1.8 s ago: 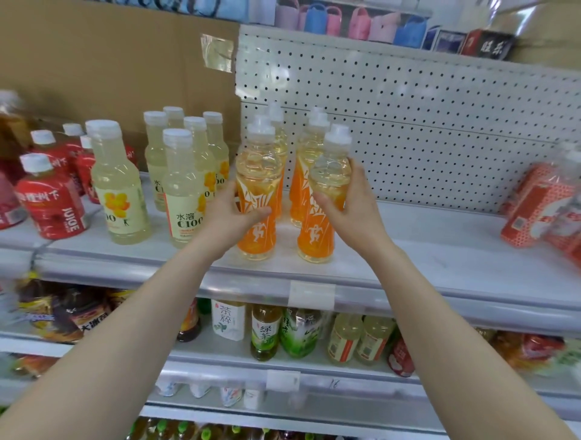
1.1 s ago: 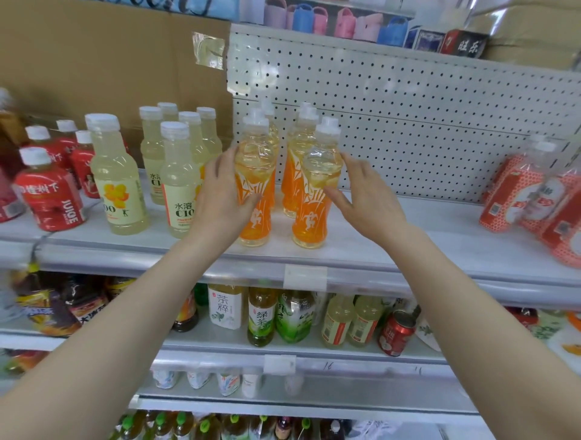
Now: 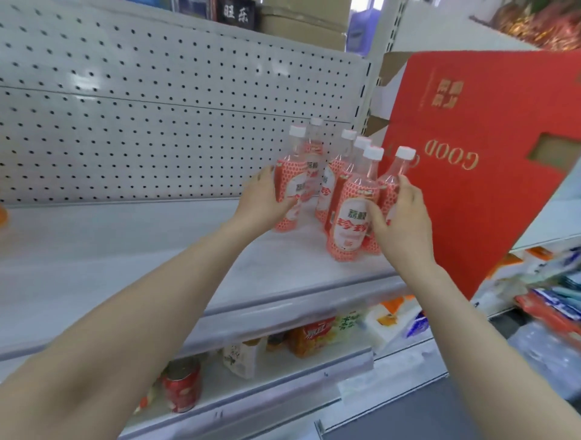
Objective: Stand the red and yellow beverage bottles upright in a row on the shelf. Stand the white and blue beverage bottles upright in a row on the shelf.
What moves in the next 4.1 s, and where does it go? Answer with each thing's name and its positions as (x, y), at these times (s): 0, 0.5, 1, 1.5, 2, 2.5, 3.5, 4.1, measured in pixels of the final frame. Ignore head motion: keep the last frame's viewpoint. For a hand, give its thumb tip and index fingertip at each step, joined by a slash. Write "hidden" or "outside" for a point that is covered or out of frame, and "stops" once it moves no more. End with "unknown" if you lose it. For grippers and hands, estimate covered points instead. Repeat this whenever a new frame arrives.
pink lychee soda bottle: (290, 184) (278, 191) (161, 210) (39, 213) (39, 212) (92, 201) (151, 173) (151, 162)
pink lychee soda bottle: (354, 210) (348, 209) (246, 205) (110, 184) (97, 170) (60, 159) (95, 169) (92, 159)
left hand: (298, 199)/(275, 171) (295, 195)/(272, 174) (180, 217)/(156, 190) (67, 215)/(28, 181) (64, 216)/(24, 177) (96, 221)/(65, 186) (123, 190)/(91, 169) (220, 212)/(206, 185)
right hand: (372, 201)/(403, 176) (339, 196)/(371, 173) (229, 192)/(255, 163) (81, 172)/(111, 144) (67, 167)/(102, 138) (69, 165)/(95, 160) (132, 141)/(158, 134) (335, 227)/(334, 208)

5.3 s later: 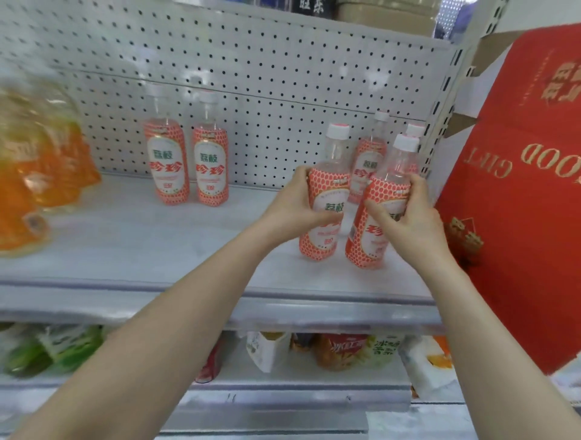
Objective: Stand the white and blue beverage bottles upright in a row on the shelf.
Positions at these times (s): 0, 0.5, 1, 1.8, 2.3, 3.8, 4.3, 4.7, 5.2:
pink lychee soda bottle: (326, 200) (155, 180) (141, 167) (150, 163) (145, 148) stops
pink lychee soda bottle: (379, 209) (269, 192) (207, 172) (206, 166) (202, 156) stops
pink lychee soda bottle: (368, 161) (368, 161) (368, 161) (368, 161) (368, 161) (294, 198) (131, 202) (106, 199) (113, 198)
pink lychee soda bottle: (411, 159) (411, 159) (411, 159) (411, 159) (411, 159) (368, 189) (228, 205) (161, 206) (166, 205)
left hand: (342, 218)/(321, 176) (180, 196)/(157, 153) (162, 180)/(146, 140) (168, 178)/(153, 133) (245, 179)/(243, 155) (311, 208)/(289, 175) (152, 212)/(125, 169) (128, 213)/(96, 166) (126, 231)/(102, 182)
right hand: (365, 202)/(400, 173) (255, 185)/(279, 156) (189, 164)/(218, 131) (189, 161)/(222, 129) (394, 177)/(433, 153) (350, 175)/(383, 155) (225, 191)/(259, 154) (171, 194)/(201, 153) (163, 194)/(215, 152)

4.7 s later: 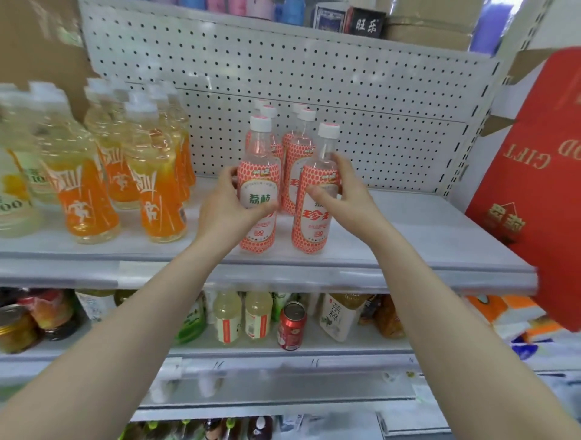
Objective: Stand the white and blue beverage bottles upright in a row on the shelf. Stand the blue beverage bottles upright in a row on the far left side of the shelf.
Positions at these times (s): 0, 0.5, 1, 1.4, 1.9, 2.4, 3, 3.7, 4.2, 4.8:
orange sports drink bottle: (74, 172) (74, 172) (74, 172) (74, 172) (74, 172) (74, 172) (80, 167) (115, 158) stops
orange sports drink bottle: (155, 174) (155, 174) (155, 174) (155, 174) (155, 174) (155, 174) (145, 169) (150, 159) stops
pink lychee soda bottle: (258, 192) (259, 192) (267, 178) (266, 170) (266, 173) (261, 175) stops
pink lychee soda bottle: (316, 195) (315, 195) (300, 178) (298, 173) (298, 172) (296, 177) stops
left hand: (281, 202)/(246, 168) (273, 216)/(248, 180) (279, 201)/(255, 172) (277, 196)/(254, 168) (276, 198)/(254, 170) (159, 191)/(152, 159) (94, 188)/(63, 146) (120, 174)/(97, 142) (124, 176)/(90, 144) (127, 176)/(89, 143)
right hand: (311, 186)/(325, 155) (303, 187)/(335, 154) (293, 177)/(318, 147) (292, 173)/(317, 144) (288, 173)/(315, 143) (238, 179)/(255, 136) (116, 165)/(159, 120) (135, 154)/(163, 112) (138, 155)/(164, 114) (137, 155)/(168, 115)

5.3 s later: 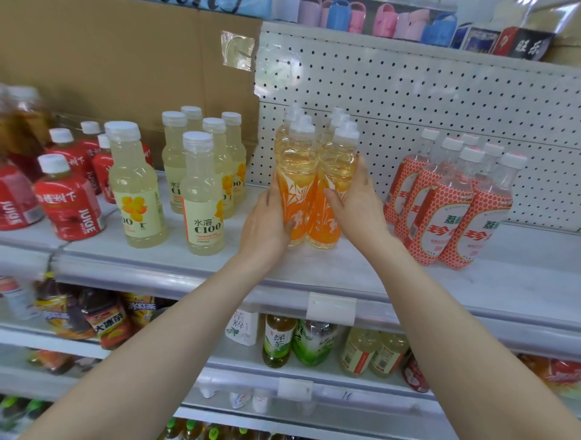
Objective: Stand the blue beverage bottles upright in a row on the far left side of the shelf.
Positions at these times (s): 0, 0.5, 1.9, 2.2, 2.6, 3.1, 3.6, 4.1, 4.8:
pale yellow C100 bottle: (135, 191) (135, 191) (171, 175) (165, 174) stops
pale yellow C100 bottle: (202, 197) (202, 197) (198, 180) stops
small red juice bottle: (67, 201) (67, 201) (67, 201) (67, 201) (38, 192) (84, 185) (86, 180) (87, 181) (67, 176)
small red juice bottle: hidden (66, 201) (66, 201) (64, 200) (61, 199) (84, 185) (88, 181) stops
left hand: (296, 219)/(276, 175) (137, 201)/(106, 166) (169, 200)/(162, 163) (52, 173)/(49, 134) (3, 200)/outside (52, 188)/(42, 151) (61, 184)/(43, 150) (66, 186)/(53, 155) (35, 186)/(25, 143)
right hand: (326, 188)/(360, 152) (240, 185)/(250, 143) (192, 183)/(217, 160) (136, 175)/(150, 139) (27, 190)/(84, 172) (64, 179)/(102, 162) (69, 175)/(106, 158) (66, 175)/(106, 156) (78, 177)/(112, 157)

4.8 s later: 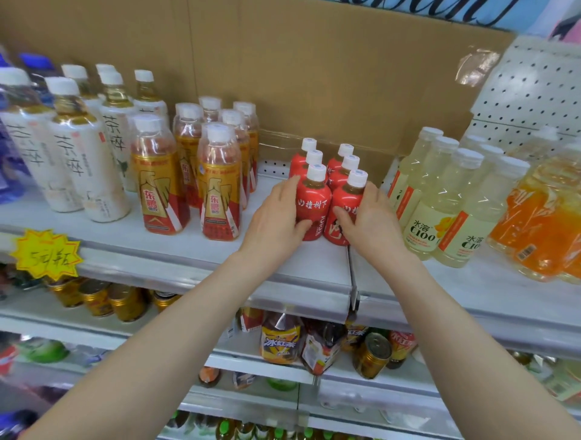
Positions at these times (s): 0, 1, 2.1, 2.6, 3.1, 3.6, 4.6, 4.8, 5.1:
gold and red energy drink bottle: (159, 179) (183, 166) stops
gold and red energy drink bottle: (220, 185) (215, 172) stops
white label tea bottle: (38, 147) (38, 147) (48, 145) (75, 139) (85, 137) (95, 143) (85, 134) stops
white label tea bottle: (88, 156) (88, 156) (87, 154) (104, 145) (103, 142) (106, 144) (95, 141) stops
left hand: (310, 219)/(300, 173) (187, 183)/(164, 145) (54, 170)/(40, 136) (75, 160)/(64, 130) (86, 163)/(72, 127) (95, 164)/(90, 130) outside outside outside
right hand: (338, 208)/(364, 185) (205, 177)/(241, 144) (55, 151)/(105, 112) (81, 143)/(121, 112) (69, 133)/(121, 110) (79, 112)/(112, 97) outside outside outside

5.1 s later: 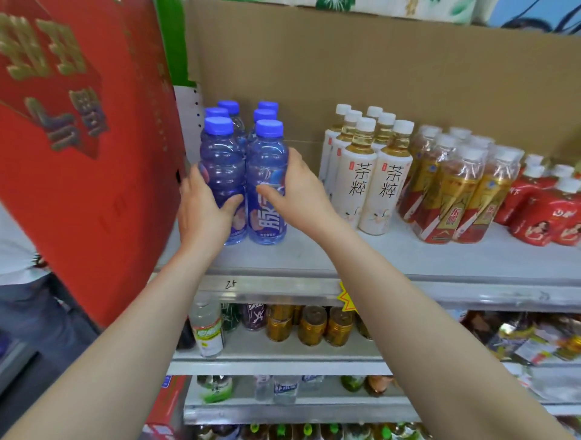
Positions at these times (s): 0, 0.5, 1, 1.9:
left hand: (239, 196)/(207, 166) (237, 196)/(209, 164) (246, 193)/(223, 167) (244, 195)/(220, 164)
right hand: (258, 186)/(278, 156) (257, 182)/(278, 159) (258, 171)/(281, 148) (266, 171)/(290, 131)

